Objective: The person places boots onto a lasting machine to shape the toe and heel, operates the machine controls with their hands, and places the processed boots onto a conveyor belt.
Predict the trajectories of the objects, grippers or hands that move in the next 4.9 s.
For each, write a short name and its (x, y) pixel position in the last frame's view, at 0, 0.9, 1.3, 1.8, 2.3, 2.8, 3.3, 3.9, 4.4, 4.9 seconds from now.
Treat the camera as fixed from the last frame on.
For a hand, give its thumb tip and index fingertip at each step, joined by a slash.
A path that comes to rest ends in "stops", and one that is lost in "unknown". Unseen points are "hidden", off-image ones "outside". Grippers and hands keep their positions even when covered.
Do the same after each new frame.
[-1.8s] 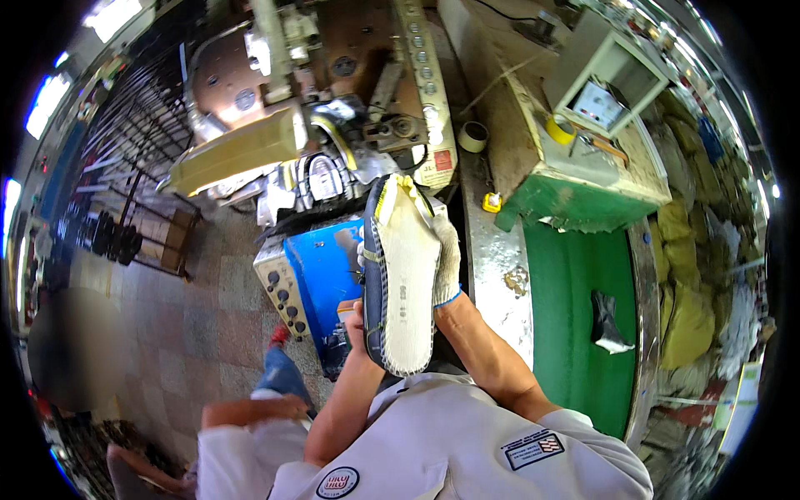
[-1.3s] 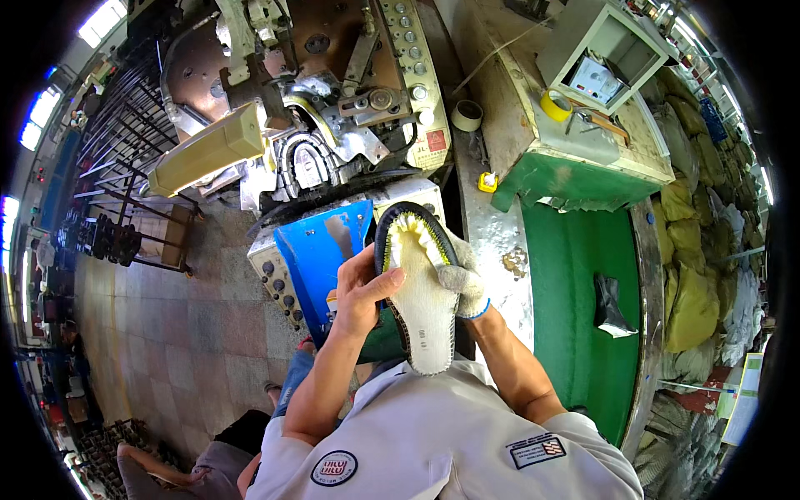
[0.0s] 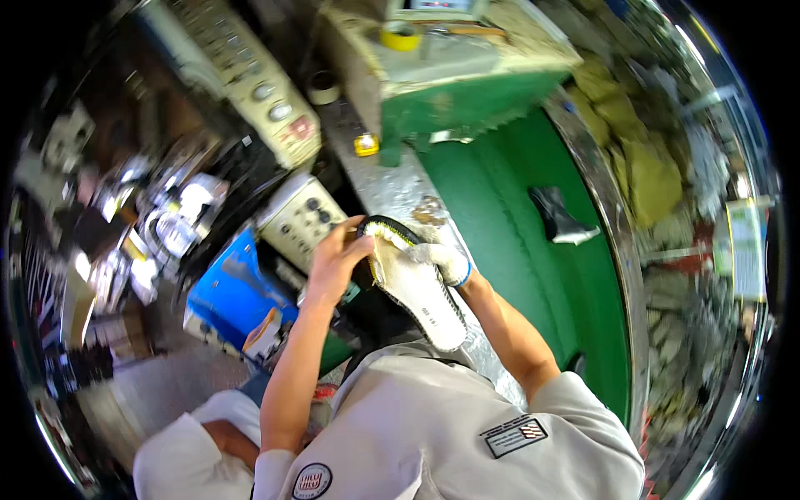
black lace-up shoe with yellow laces: (412, 278) (527, 281) (527, 281) (527, 281) (527, 281) (527, 281) (527, 281) hidden hidden hidden
tall black leather boot: (560, 216) (553, 223) (553, 216) (418, 258) (250, 308) (206, 301) (195, 313) (213, 327) (235, 249) (229, 240)
left hand: (364, 238)/(358, 224) (291, 308)/(278, 305) (295, 304)/(288, 307) (327, 202)/(326, 204) (203, 280)/(205, 274) (182, 278)/(189, 269) (195, 278)/(210, 268) (191, 279)/(209, 272) (186, 264)/(208, 251) (192, 257)/(211, 246)
right hand: (415, 257)/(388, 228) (559, 231)/(557, 248) (561, 233)/(551, 226) (409, 250)/(388, 248) (252, 266)/(248, 260) (205, 249)/(205, 244) (200, 254)/(208, 232) (191, 233)/(185, 205) (228, 193)/(222, 190) (226, 196)/(219, 195)

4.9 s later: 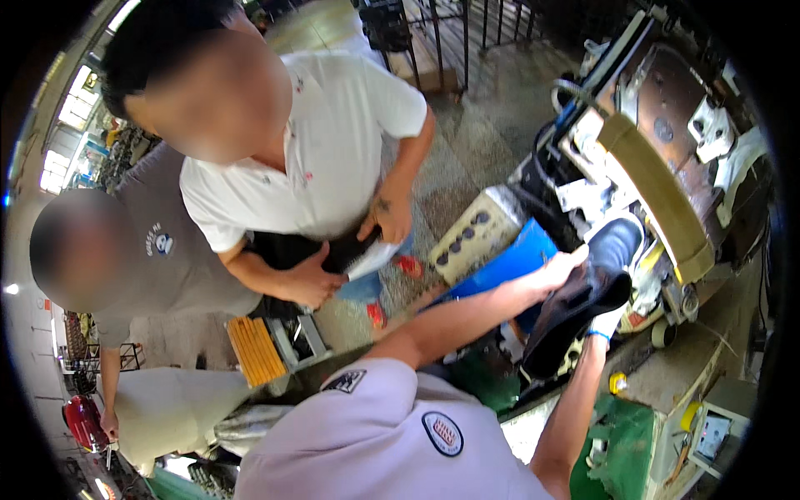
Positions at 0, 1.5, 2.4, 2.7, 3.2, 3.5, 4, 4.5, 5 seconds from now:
left hand: (576, 245)/(584, 268) (581, 246)/(578, 283) (581, 247)/(579, 280) (581, 248)/(578, 281) (580, 247)/(578, 281) (581, 248)/(579, 280) (575, 247)/(577, 272) (559, 240)/(560, 269) (554, 249)/(559, 276)
right hand: (611, 272)/(609, 259) (601, 292)/(598, 283) (584, 332)/(580, 326) (583, 335)/(578, 328) (582, 333)/(576, 326) (586, 328)/(579, 321) (594, 300)/(587, 293) (596, 282)/(597, 274) (597, 282)/(601, 277)

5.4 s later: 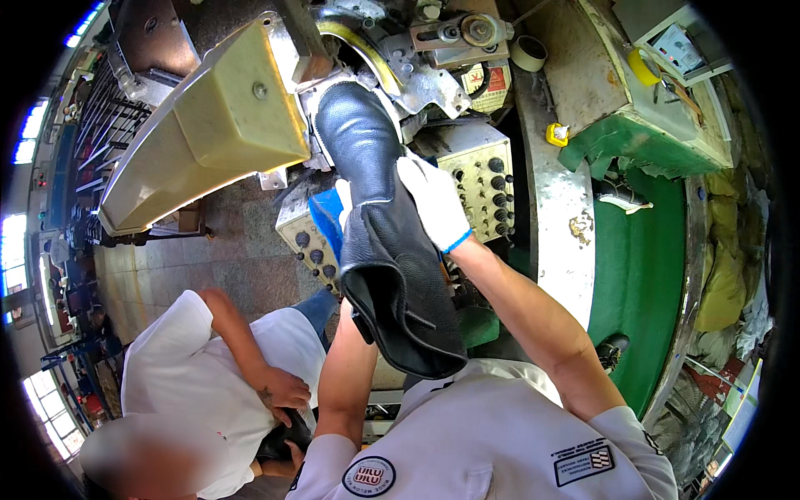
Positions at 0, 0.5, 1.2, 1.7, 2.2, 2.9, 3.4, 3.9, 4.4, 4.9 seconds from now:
tall black leather boot: (385, 231) (387, 222) (396, 228) (405, 261) (399, 223) (395, 228) (384, 227) (452, 246) (363, 265) (360, 350)
left hand: (344, 200)/(382, 196) (346, 190)/(378, 184) (347, 200)/(365, 196) (373, 301)/(351, 239) (443, 261)/(367, 239) (397, 278)/(382, 270) (393, 277)/(392, 270) (465, 334)/(451, 337) (368, 375)/(273, 310) (290, 394)/(298, 355)
right hand: (403, 164)/(399, 153) (405, 169)/(398, 160) (428, 188)/(425, 171) (486, 259)/(485, 233) (505, 255)/(497, 231) (512, 252)/(505, 229) (478, 240)/(476, 213) (498, 227)/(442, 224) (372, 370)/(400, 270) (336, 348)/(305, 308)

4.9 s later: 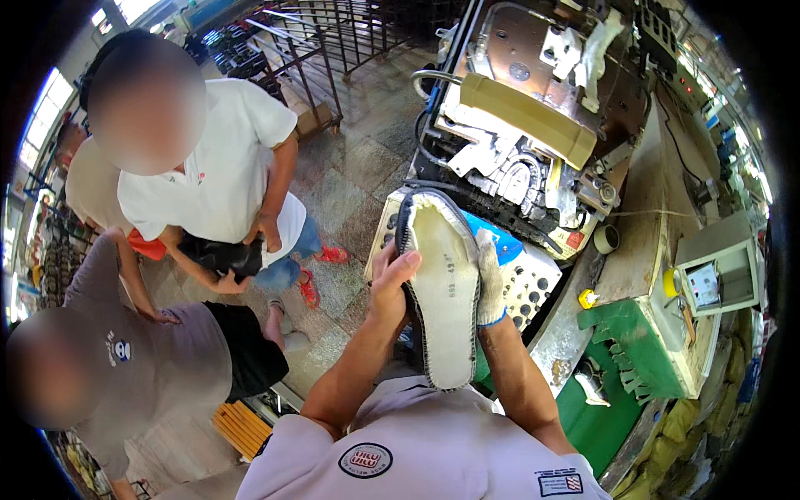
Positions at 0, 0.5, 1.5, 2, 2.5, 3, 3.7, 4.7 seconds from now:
tall black leather boot: (441, 285) (422, 305) (459, 290) (510, 305) (535, 337) (550, 374) (535, 471) (535, 471)
black lace-up shoe with yellow laces: (591, 381) (591, 381) (591, 381) (591, 381) (591, 381) (591, 381) (591, 381) (558, 306)
left hand: (407, 253)/(421, 244) (387, 240)/(405, 246) (433, 230)/(446, 215) (518, 253)/(517, 217) (579, 322)/(579, 261) (600, 369)/(605, 334) (481, 313)/(477, 304) (574, 299)/(580, 295)
right hand: (479, 248)/(449, 227) (441, 271)/(410, 250) (483, 265)/(458, 236) (542, 278)/(535, 257) (593, 318)/(572, 285) (609, 371)/(597, 354) (565, 413)/(555, 425) (578, 342)/(613, 324)

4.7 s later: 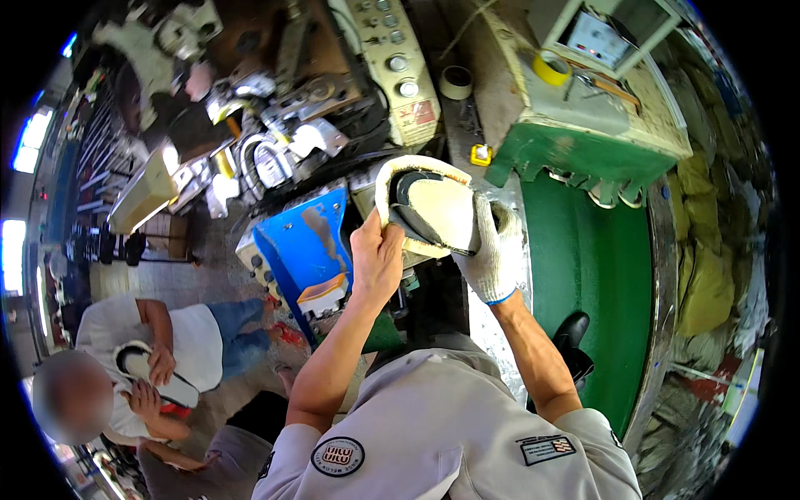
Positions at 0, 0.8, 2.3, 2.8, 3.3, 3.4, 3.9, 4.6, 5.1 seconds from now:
black lace-up shoe with yellow laces: (429, 209) (336, 235) (285, 210) (283, 209) (285, 209) (290, 207) (283, 210) (290, 205) (294, 204)
left hand: (395, 223)/(401, 209) (271, 203)/(274, 204) (252, 226)/(269, 209) (251, 221)/(270, 205) (254, 219)/(269, 201) (255, 220)/(271, 205) (252, 220)/(270, 206) (253, 220)/(274, 205) (264, 218)/(280, 204)
right hand: (462, 243)/(482, 195) (334, 230)/(327, 218) (279, 196)/(279, 186) (279, 193)/(278, 186) (274, 192)/(286, 154) (277, 189)/(289, 153) (274, 177)/(288, 147) (282, 171)/(296, 151) (291, 181)/(301, 156)

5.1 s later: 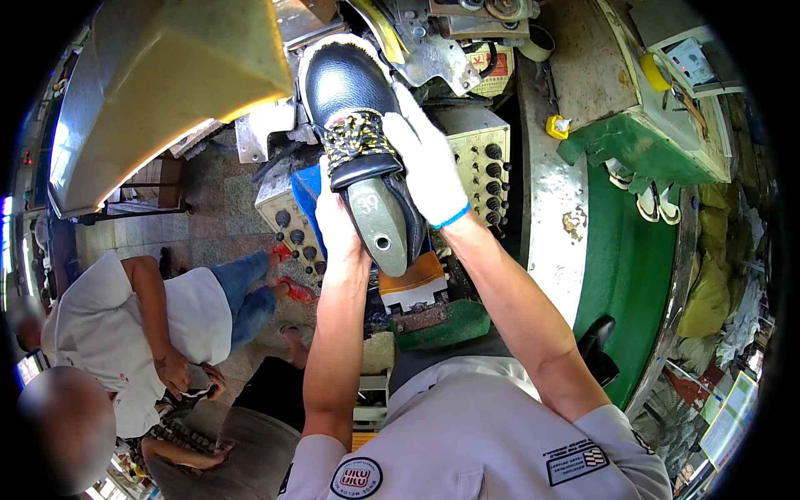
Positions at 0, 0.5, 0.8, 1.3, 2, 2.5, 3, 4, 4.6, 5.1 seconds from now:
left hand: (324, 169)/(349, 149) (320, 165)/(356, 152) (321, 165)/(357, 151) (325, 164)/(359, 156) (322, 163)/(362, 145) (326, 159)/(364, 145) (325, 165)/(358, 149) (331, 159)/(368, 153) (415, 181)/(336, 159) (404, 171)/(327, 157)
right hand: (392, 120)/(398, 86) (392, 131)/(389, 123) (394, 135)/(384, 136) (391, 135)/(377, 145) (402, 133)/(383, 133) (400, 128)/(392, 122) (398, 137)/(384, 140) (403, 134)/(392, 136) (470, 252)/(473, 214) (453, 257)/(456, 221)

